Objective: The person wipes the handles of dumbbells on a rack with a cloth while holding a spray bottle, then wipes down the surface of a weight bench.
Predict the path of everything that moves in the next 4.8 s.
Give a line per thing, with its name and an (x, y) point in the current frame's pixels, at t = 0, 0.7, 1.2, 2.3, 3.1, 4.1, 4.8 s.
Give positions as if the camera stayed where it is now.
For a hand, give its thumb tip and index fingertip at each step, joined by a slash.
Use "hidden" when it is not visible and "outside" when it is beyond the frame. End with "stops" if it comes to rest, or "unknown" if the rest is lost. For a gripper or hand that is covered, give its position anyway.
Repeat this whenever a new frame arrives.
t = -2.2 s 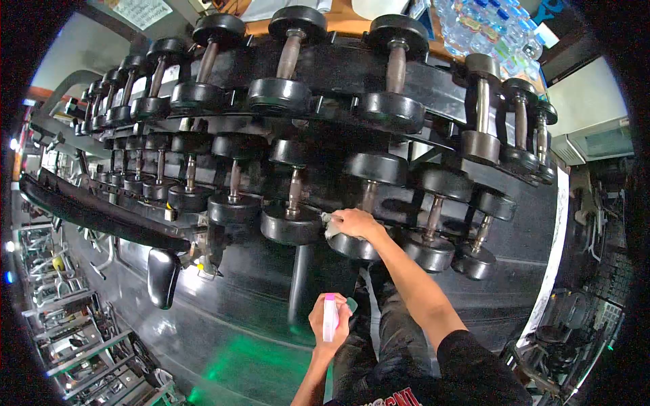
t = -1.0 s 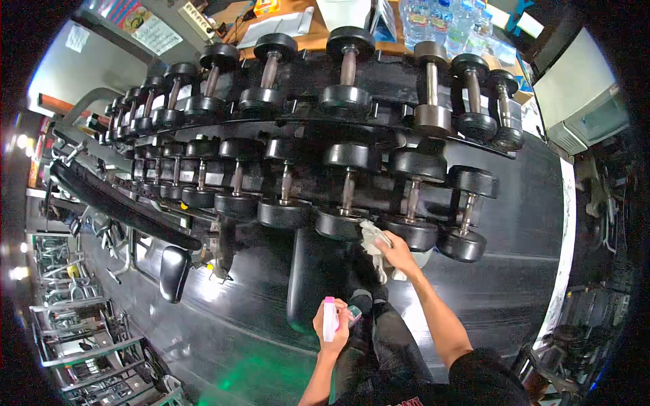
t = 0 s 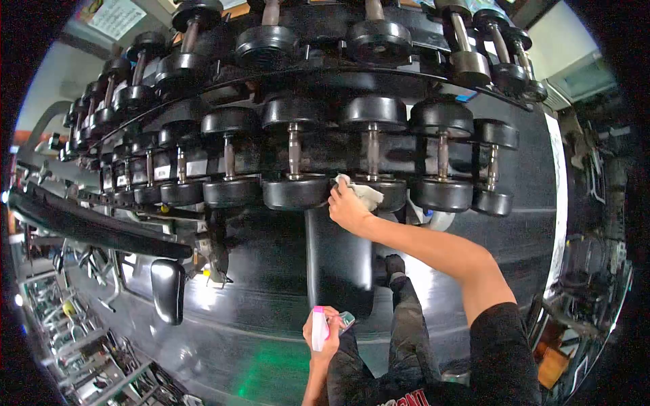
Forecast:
spray bottle with pink nozzle: (324, 326) (288, 310) (333, 301) (320, 325) (301, 333) (301, 371) outside
grey-white cleaning cloth: (361, 193) (401, 187) (361, 187) (381, 217) (369, 223) (433, 254) outside
left hand: (337, 313)/(334, 314) (306, 302)/(302, 299) (351, 290)/(348, 291) (338, 315)/(337, 316) (318, 321)/(317, 321) (322, 362)/(321, 362) outside
right hand: (340, 209)/(339, 201) (401, 199)/(403, 184) (337, 202)/(339, 200) (393, 207)/(390, 198) (385, 220)/(379, 212) (449, 253)/(439, 239) outside

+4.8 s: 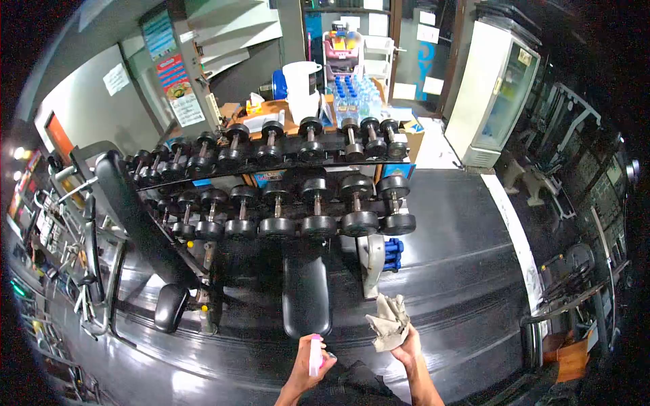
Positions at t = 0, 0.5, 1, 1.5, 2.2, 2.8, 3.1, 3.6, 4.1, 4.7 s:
spray bottle with pink nozzle: (317, 354) (352, 370) (337, 304) (323, 229) (333, 144) (335, 129) stops
grey-white cleaning cloth: (389, 322) (424, 329) (422, 272) (413, 217) (377, 148) (339, 111) (352, 125) (340, 114) (348, 115) (349, 125)
left hand: (335, 358)/(325, 344) (362, 374)/(362, 358) (354, 303)/(342, 290) (334, 224)/(328, 218) (342, 143)/(341, 140) (343, 129)/(341, 126) (339, 128)/(337, 125) stops
right hand: (405, 314)/(389, 306) (440, 322)/(424, 314) (435, 269)/(420, 262) (428, 210)/(411, 203) (389, 143)/(377, 142) (345, 115)/(340, 110) (337, 121)/(336, 122) (344, 113)/(342, 108) (351, 122)/(350, 114) (339, 128)/(336, 126)

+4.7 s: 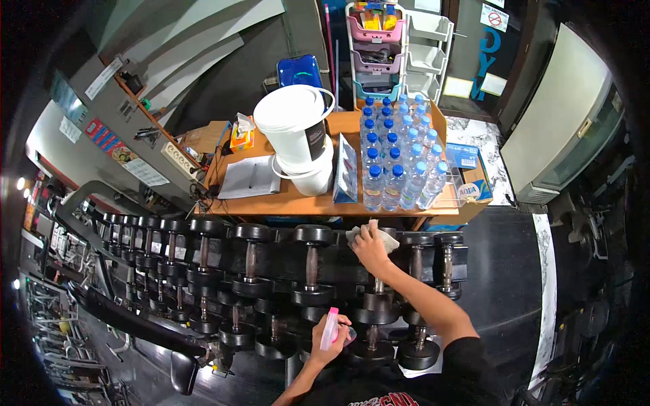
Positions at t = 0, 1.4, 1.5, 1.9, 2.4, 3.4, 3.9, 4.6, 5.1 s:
grey-white cleaning cloth: (381, 240) (370, 216) (368, 210) (367, 229) (380, 267) (382, 230) (388, 269) (362, 257) (408, 259)
right hand: (362, 246)/(357, 238) (379, 200)/(375, 199) (377, 203)/(377, 201) (372, 227)/(369, 219) (390, 264)/(388, 254) (388, 236)/(395, 231) (396, 259)/(398, 259) (375, 246)/(363, 241) (416, 259)/(412, 247)

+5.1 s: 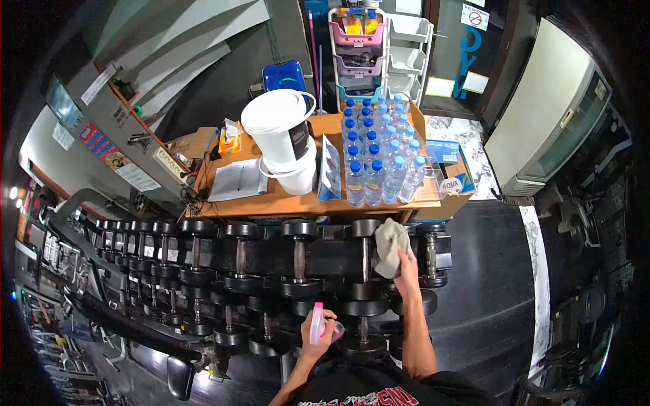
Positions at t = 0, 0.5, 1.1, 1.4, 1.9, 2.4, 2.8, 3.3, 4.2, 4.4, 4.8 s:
spray bottle with pink nozzle: (319, 324) (324, 327) (320, 332) (318, 331) (307, 337) (312, 339) (308, 341) (310, 343) (311, 353) (311, 354) (318, 353)
grey-white cleaning cloth: (390, 247) (356, 263) (353, 279) (343, 270) (386, 279) (343, 277) (350, 293) (355, 286) (363, 300) (366, 309) (354, 312)
left hand: (333, 318)/(330, 314) (338, 322)/(335, 318) (333, 325)/(331, 322) (332, 325)/(329, 321) (320, 330)/(317, 327) (327, 330)/(323, 327) (322, 333)/(318, 330) (324, 336)/(320, 333) (325, 345)/(323, 342) (324, 346)/(322, 344) (333, 344)/(331, 342)
right hand: (398, 246)/(394, 236) (371, 270)/(359, 260) (370, 281)/(359, 275) (347, 275)/(348, 270) (384, 268)/(387, 264) (354, 276)/(353, 265) (358, 306)/(347, 299) (369, 298)/(362, 282) (369, 291)/(362, 289) (379, 301)/(369, 295) (361, 301)/(352, 296)

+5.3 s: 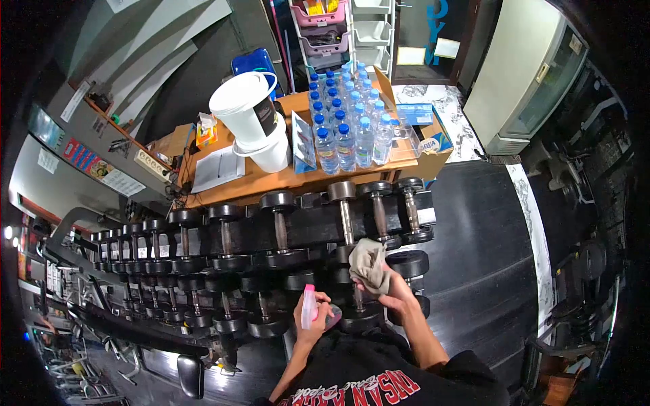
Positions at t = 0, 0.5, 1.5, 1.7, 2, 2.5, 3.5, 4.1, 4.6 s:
spray bottle with pink nozzle: (311, 307) (345, 253) (352, 240) (354, 242) (354, 245) (351, 241) (341, 239) (348, 243) (343, 236)
grey-white cleaning cloth: (369, 265) (402, 167) (358, 181) (358, 180) (360, 163) (371, 181) (354, 217) (397, 178) (370, 216)
left hand: (325, 301)/(323, 296) (358, 246)/(356, 243) (361, 230)/(359, 226) (362, 233)/(359, 228) (362, 236)/(358, 231) (360, 233)/(358, 229) (353, 231)/(352, 228) (359, 234)/(356, 232) (353, 227)/(350, 226)
right hand: (382, 258)/(364, 257) (398, 182)/(403, 167) (358, 177)/(363, 179) (358, 172)/(366, 173) (371, 154)/(375, 157) (387, 178)/(386, 181) (364, 204)/(358, 210) (396, 196)/(396, 182) (380, 219)/(376, 213)

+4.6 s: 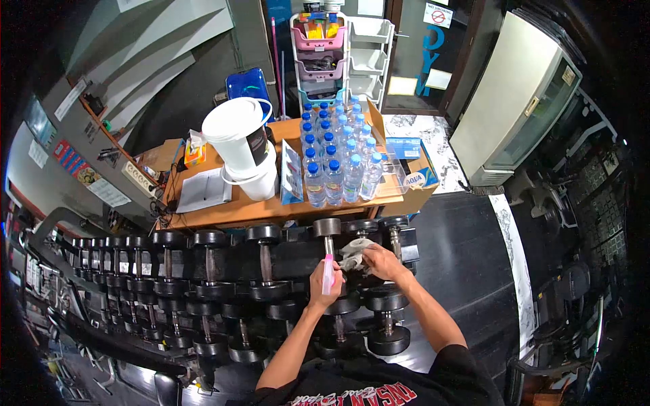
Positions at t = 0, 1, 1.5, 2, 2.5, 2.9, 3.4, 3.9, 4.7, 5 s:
spray bottle with pink nozzle: (329, 275) (294, 345) (296, 377) outside outside outside (346, 372) (338, 379) (334, 357) (337, 359)
grey-white cleaning cloth: (355, 254) (375, 280) (363, 347) (366, 401) outside (382, 396) (362, 318) (319, 301) (334, 303) (321, 304)
left hand: (339, 267)/(337, 265) (305, 336)/(302, 334) (305, 368)/(303, 366) outside outside outside (353, 362)/(349, 363) (342, 368)/(340, 370) (339, 347)/(338, 349) (341, 346)/(341, 348)
right hand: (365, 257)/(361, 251) (385, 259)/(377, 259) (387, 340)/(369, 334) (382, 393)/(367, 388) outside/(405, 401) (403, 388)/(384, 381) (362, 322)/(361, 310) (315, 311)/(315, 307) (317, 313)/(312, 308) (323, 316)/(318, 313)

